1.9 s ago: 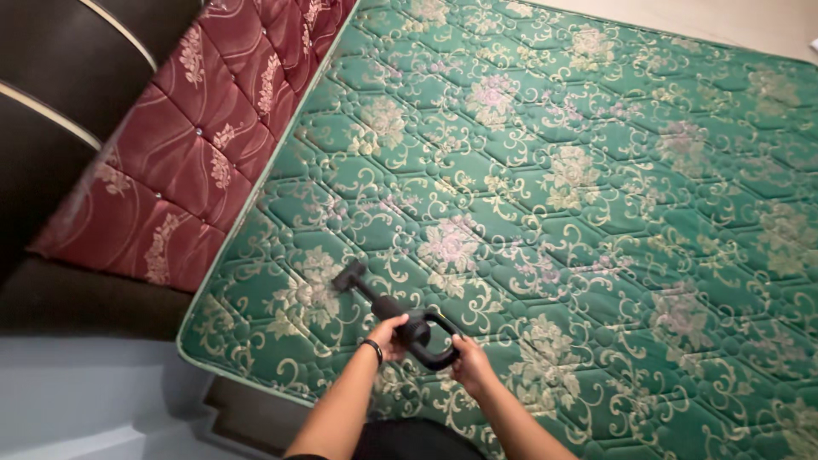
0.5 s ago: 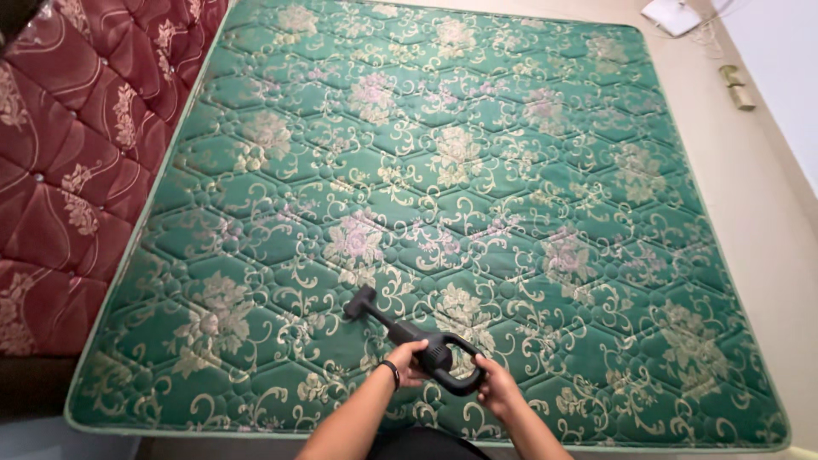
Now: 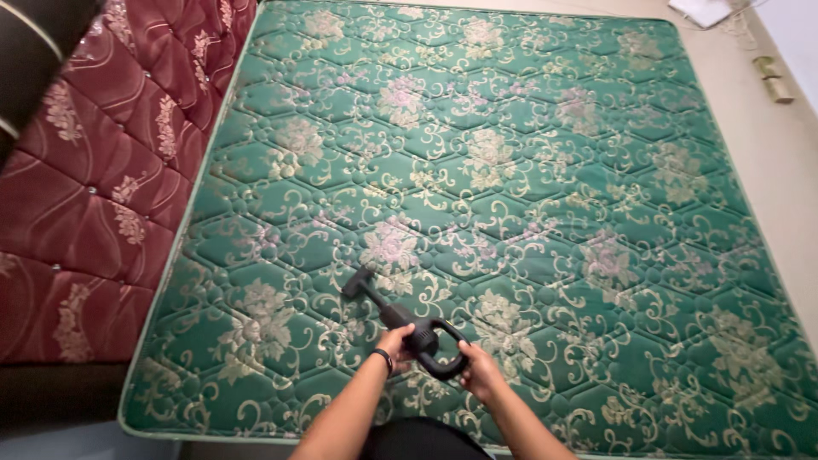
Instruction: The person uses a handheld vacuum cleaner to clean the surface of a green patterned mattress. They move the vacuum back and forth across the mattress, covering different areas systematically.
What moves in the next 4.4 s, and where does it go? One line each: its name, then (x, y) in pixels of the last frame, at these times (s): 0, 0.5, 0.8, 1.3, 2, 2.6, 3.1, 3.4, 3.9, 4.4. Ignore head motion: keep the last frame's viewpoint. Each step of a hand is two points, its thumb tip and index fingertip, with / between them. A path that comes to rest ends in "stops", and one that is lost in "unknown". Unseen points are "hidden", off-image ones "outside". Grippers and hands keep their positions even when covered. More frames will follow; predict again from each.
black handheld vacuum cleaner: (410, 330) (390, 318) (423, 333) (489, 353) (416, 344) (364, 341) (429, 368) (478, 376) (523, 373) (462, 339)
left hand: (416, 322)/(422, 335) (392, 314)/(394, 320) (426, 320)/(436, 337) (498, 342)/(498, 359) (420, 329)/(428, 346) (365, 326)/(374, 341) (435, 351)/(439, 367) (486, 362)/(486, 377) (530, 361)/(529, 382) (466, 330)/(466, 347)
right hand: (462, 342)/(463, 350) (433, 332)/(436, 338) (473, 345)/(476, 354) (550, 368)/(548, 377) (470, 346)/(477, 357) (414, 335)/(419, 343) (485, 367)/(487, 373) (539, 380)/(541, 389) (586, 377)/(588, 389) (519, 345)/(520, 354)

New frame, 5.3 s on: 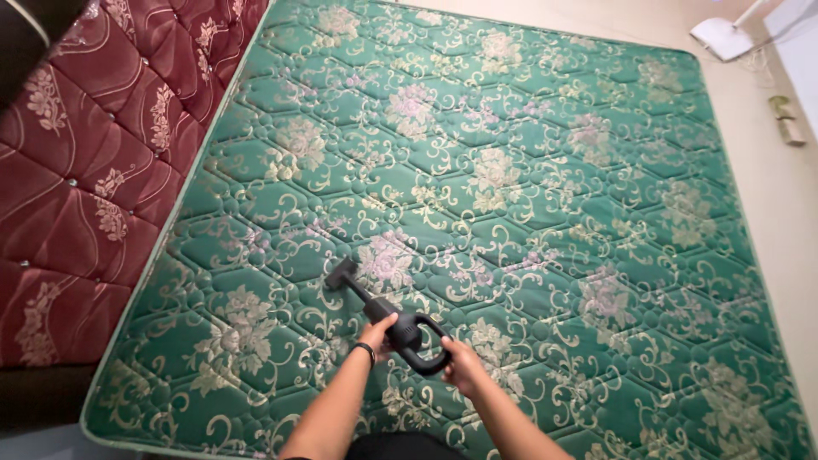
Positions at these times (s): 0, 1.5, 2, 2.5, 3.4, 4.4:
black handheld vacuum cleaner: (394, 323) (470, 347) (395, 320) (423, 325) (539, 373) (420, 310)
left hand: (397, 312)/(393, 321) (467, 342)/(453, 338) (401, 322)/(371, 303) (428, 323)/(400, 302) (539, 384)/(513, 348) (431, 342)/(409, 303)
right hand: (443, 337)/(445, 348) (528, 359)/(526, 367) (444, 326)/(445, 337) (472, 334)/(476, 346) (604, 397)/(593, 402) (469, 323)/(472, 334)

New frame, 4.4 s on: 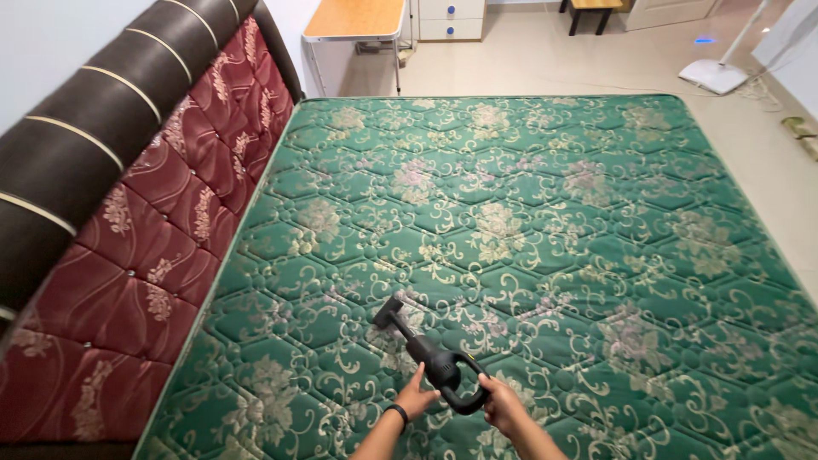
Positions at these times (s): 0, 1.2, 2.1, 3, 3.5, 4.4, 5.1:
black handheld vacuum cleaner: (431, 359) (576, 416) (464, 385) (434, 416) (526, 452) (481, 454) (418, 444)
left hand: (443, 392)/(421, 354) outside/(565, 408) (475, 431)/(452, 386) (447, 442)/(422, 403) outside/(519, 433) outside/(474, 433) (429, 458)/(413, 424)
right hand: (479, 370)/(483, 382) (651, 447)/(639, 452) (523, 396)/(521, 404) (492, 416)/(495, 427) (597, 456)/outside (543, 445)/(549, 459) (475, 444)/(474, 451)

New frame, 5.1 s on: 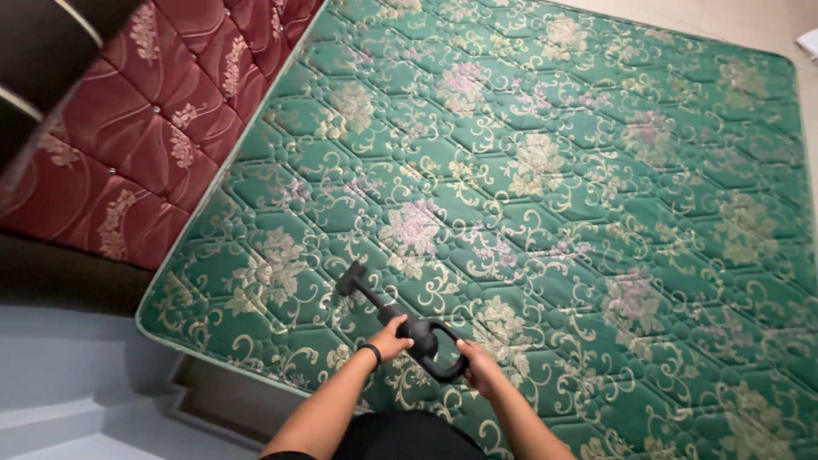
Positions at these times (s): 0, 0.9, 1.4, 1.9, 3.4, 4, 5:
black handheld vacuum cleaner: (408, 328) (504, 373) (496, 368) (455, 335) (392, 259) (474, 277) (412, 247)
left hand: (415, 342)/(406, 311) (520, 396)/(498, 353) (511, 390)/(485, 346) (470, 357)/(448, 320) (406, 252)/(384, 235) (484, 277)/(463, 260) (422, 241)/(404, 229)
right hand: (460, 340)/(456, 345) (564, 387)/(560, 396) (556, 383)/(553, 396) (514, 351)/(509, 357) (438, 269)/(436, 274) (527, 289)/(525, 295) (455, 258)/(455, 263)

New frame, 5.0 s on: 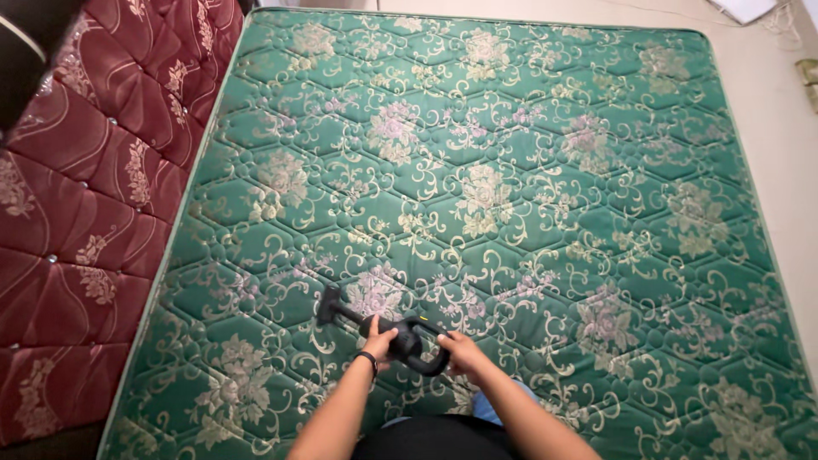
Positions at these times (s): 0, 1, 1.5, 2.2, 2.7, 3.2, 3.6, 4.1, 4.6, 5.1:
black handheld vacuum cleaner: (390, 335) (513, 307) (479, 297) (393, 280) (398, 281) (461, 289) (513, 290) (482, 291) (418, 271) (424, 275)
left hand: (400, 326)/(377, 312) (521, 307)/(495, 289) (480, 295)/(449, 298) (398, 274)/(388, 280) (406, 274)/(409, 289) (468, 281)/(465, 296) (520, 288)/(507, 298) (489, 287)/(476, 293) (421, 268)/(412, 279) (429, 274)/(421, 281)
right hand: (439, 337)/(440, 341) (570, 302)/(571, 310) (527, 292)/(526, 299) (438, 278)/(438, 284) (446, 283)/(447, 290) (510, 290)/(514, 303) (569, 292)/(569, 302) (534, 294)/(531, 301) (462, 276)/(461, 283) (471, 282)/(468, 290)

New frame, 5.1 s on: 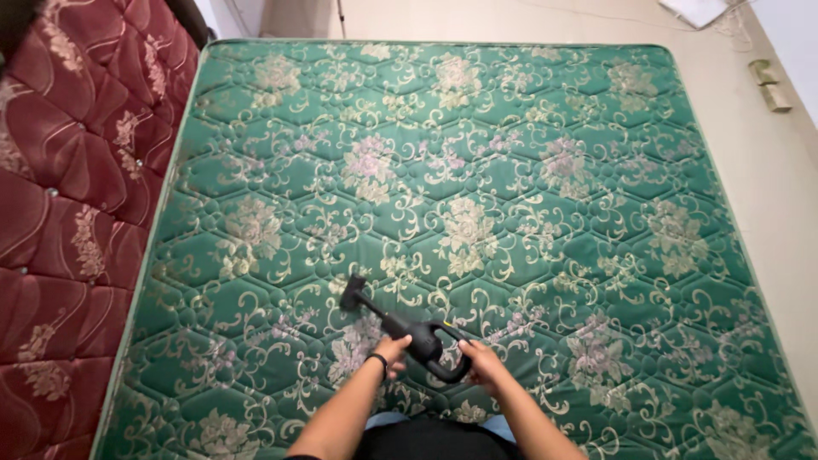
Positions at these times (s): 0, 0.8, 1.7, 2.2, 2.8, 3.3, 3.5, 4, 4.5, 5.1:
black handheld vacuum cleaner: (410, 335) (505, 358) (452, 340) (407, 334) (442, 349) (515, 361) (528, 359) (498, 348) (426, 339) (408, 338)
left hand: (415, 334)/(408, 338) (512, 359)/(496, 371) (457, 346)/(431, 334) (414, 340)/(394, 318) (452, 355)/(434, 329) (524, 371)/(505, 346) (537, 370)/(516, 346) (505, 360)/(478, 340) (437, 349)/(412, 324) (417, 352)/(393, 324)
right hand: (460, 341)/(458, 349) (564, 364)/(559, 368) (503, 338)/(503, 347) (454, 335)/(455, 344) (495, 352)/(493, 365) (578, 361)/(571, 369) (592, 359)/(587, 365) (555, 346)/(552, 356) (473, 341)/(471, 350) (455, 347)/(453, 355)

